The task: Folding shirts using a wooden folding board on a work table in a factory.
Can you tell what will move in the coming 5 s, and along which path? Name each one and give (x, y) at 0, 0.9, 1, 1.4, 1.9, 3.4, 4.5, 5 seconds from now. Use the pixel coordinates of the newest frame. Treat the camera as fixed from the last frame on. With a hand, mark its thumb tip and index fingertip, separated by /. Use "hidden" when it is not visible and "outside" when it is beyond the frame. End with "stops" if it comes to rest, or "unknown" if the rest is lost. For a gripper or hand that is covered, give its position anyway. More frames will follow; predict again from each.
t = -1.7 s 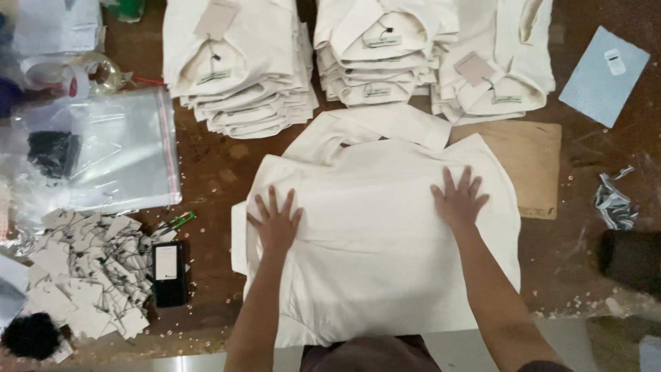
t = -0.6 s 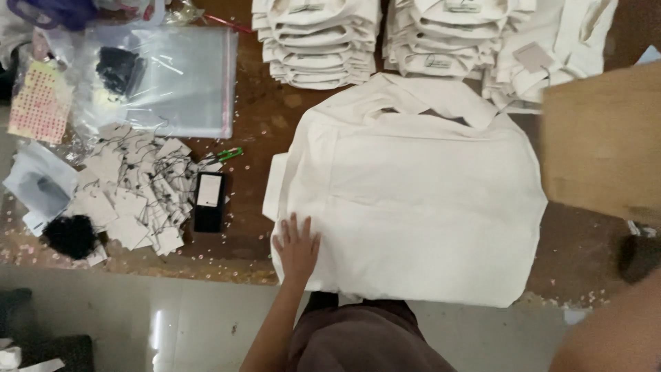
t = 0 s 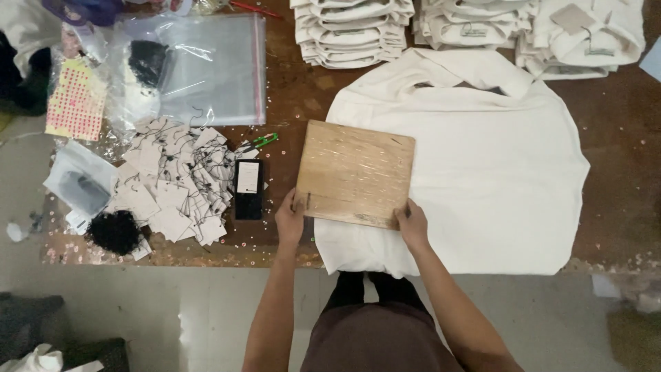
cream long-sleeved shirt: (454, 170) (466, 189) (474, 204) (477, 175) (481, 153) (464, 169) (465, 177) (465, 183)
wooden folding board: (356, 174) (311, 169) stops
left hand: (300, 202)/(294, 191) (357, 292)/(352, 286) (367, 281)/(342, 259) (353, 197)/(340, 173) (356, 219)/(347, 220) (367, 155)/(365, 148) (372, 163)/(380, 164) (409, 193)/(403, 176)
right hand: (398, 209)/(407, 200) (506, 288)/(488, 272) (524, 292)/(515, 276) (487, 248)/(502, 232) (445, 235)/(462, 208) (557, 194)/(557, 187) (422, 97)/(421, 73) (406, 142)/(407, 126)

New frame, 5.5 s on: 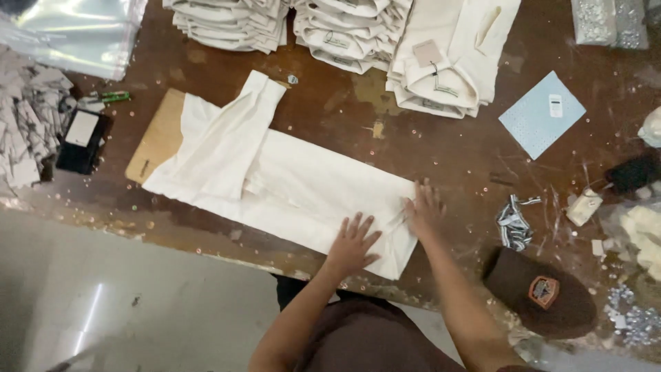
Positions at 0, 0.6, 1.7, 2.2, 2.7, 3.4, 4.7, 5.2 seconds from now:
cream long-sleeved shirt: (289, 186) (266, 181) (188, 162) (139, 139) (159, 168) (180, 155) (127, 111) (132, 115)
wooden folding board: (158, 136) (158, 136) (158, 136) (148, 127) (234, 214) (335, 205) (341, 161) (341, 161)
paper hang tag with string: (82, 128) (82, 128) (82, 128) (82, 128) (82, 128) (82, 128) (69, 118) (181, 159)
left hand: (376, 254)/(377, 228) (342, 253)/(341, 243) (137, 182)/(145, 184) (95, 177)/(92, 187) (154, 236)/(152, 226) (174, 209)/(167, 215) (36, 128)/(27, 124) (137, 171)/(138, 167)
right hand: (406, 196)/(420, 182) (369, 182)/(368, 179) (145, 111)/(142, 113) (156, 96)/(168, 90) (205, 167)/(198, 161) (361, 228)/(362, 227) (106, 165)/(118, 142) (197, 163)/(189, 169)

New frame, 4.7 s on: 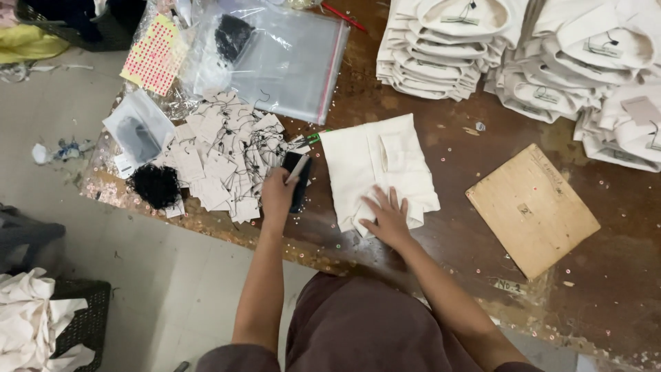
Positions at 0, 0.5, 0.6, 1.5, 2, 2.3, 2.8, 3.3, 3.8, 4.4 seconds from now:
cream long-sleeved shirt: (379, 173) (387, 177) (385, 177) (390, 189) (398, 192) (397, 190) (400, 193) (399, 190) stops
paper hang tag with string: (297, 168) (401, 211) (440, 235) (432, 238) (437, 250) (438, 250) (431, 259) (425, 248) stops
left hand: (299, 186)/(292, 182) (393, 230)/(387, 225) (397, 246)/(396, 235) (412, 246)/(411, 241) (420, 241)/(423, 237) (410, 225)/(410, 224) (418, 232)/(412, 207) (425, 240)/(424, 215) stops
right hand: (361, 222)/(363, 199) (451, 226)/(445, 231) (475, 226)/(474, 230) (415, 248)/(410, 247) (412, 245)/(408, 241) (424, 261)/(422, 249) (435, 251)/(435, 251) (424, 241)/(422, 238) stops

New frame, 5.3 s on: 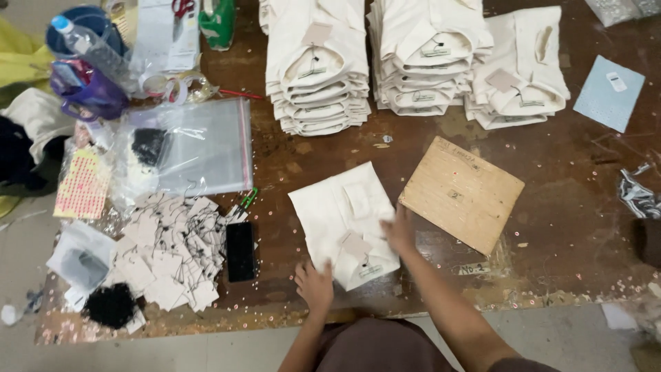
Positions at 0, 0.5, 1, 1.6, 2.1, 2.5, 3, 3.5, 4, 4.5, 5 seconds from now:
cream long-sleeved shirt: (344, 225) (393, 218) (429, 28) (421, 18) (421, 18) (421, 18) (421, 18) (421, 18) (421, 18) (421, 18) hidden
cream long-sleeved shirt: hidden hidden hidden hidden hidden outside outside outside outside outside (435, 242)
left hand: (328, 261)/(308, 261) (394, 215)/(380, 204) (422, 9)/(395, 6) (414, 288)/(421, 272) outside outside outside outside outside outside (305, 311)/(303, 316)
right hand: (382, 222)/(397, 207) (432, 183)/(441, 179) outside (443, 288)/(447, 284) outside outside outside outside outside outside (372, 172)/(366, 160)

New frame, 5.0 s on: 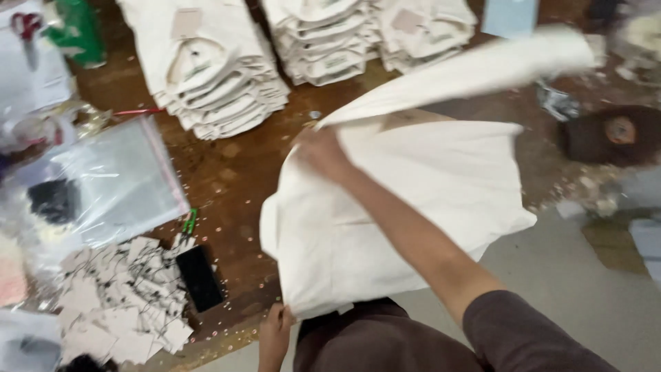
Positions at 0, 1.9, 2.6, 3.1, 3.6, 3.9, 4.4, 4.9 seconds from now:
wooden folding board: (413, 119) (337, 200) (261, 225) (253, 229) stops
cream long-sleeved shirt: (393, 202) (348, 189) (357, 196) (357, 196) (357, 196) (361, 201) (358, 185) (351, 184)
left hand: (288, 310)/(288, 315) (243, 294)/(239, 283) (226, 287)/(214, 278) (253, 337)/(240, 332) (319, 328)/(296, 314) outside/(294, 359) (254, 266)/(235, 253) (286, 309)/(283, 307)
right hand: (307, 155)/(297, 144) (350, 156)/(354, 144) (241, 254)/(244, 230) outside (369, 323)/(360, 325) (437, 276)/(424, 271) (425, 224)/(434, 218) (341, 297)/(342, 271)

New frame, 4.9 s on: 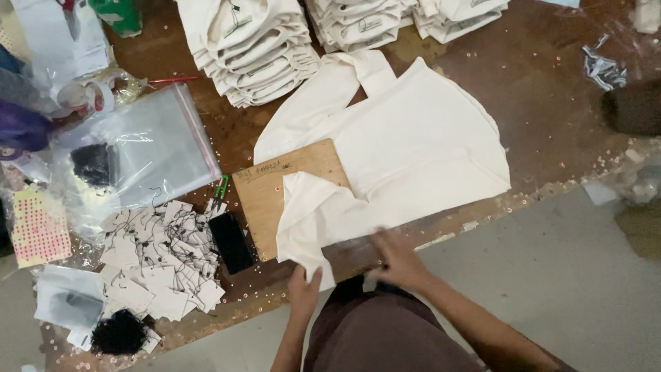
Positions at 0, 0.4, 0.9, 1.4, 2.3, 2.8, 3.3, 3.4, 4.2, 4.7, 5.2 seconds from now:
cream long-sleeved shirt: (382, 155) (385, 153) (387, 160) (378, 163) (395, 180) (388, 175) (393, 185) (392, 182) (374, 188) (362, 192) (351, 191)
left hand: (320, 268)/(316, 268) (351, 222)/(346, 207) (311, 153)/(306, 150) (291, 105)/(273, 100) (299, 199)/(297, 197) (305, 193)/(315, 190) (317, 203)/(304, 192) (332, 193)/(322, 180) (492, 162)/(491, 145) (517, 188)/(508, 165) (462, 201)/(464, 206)
right hand: (375, 259)/(376, 234) (397, 118)/(403, 107) (459, 120)/(457, 115) (414, 68)/(405, 49) (345, 108)/(337, 98) (341, 172)/(334, 171) (312, 169)/(308, 149) (343, 157)/(338, 136) (493, 125)/(481, 111) (475, 128)/(470, 120) (480, 164)/(462, 163)

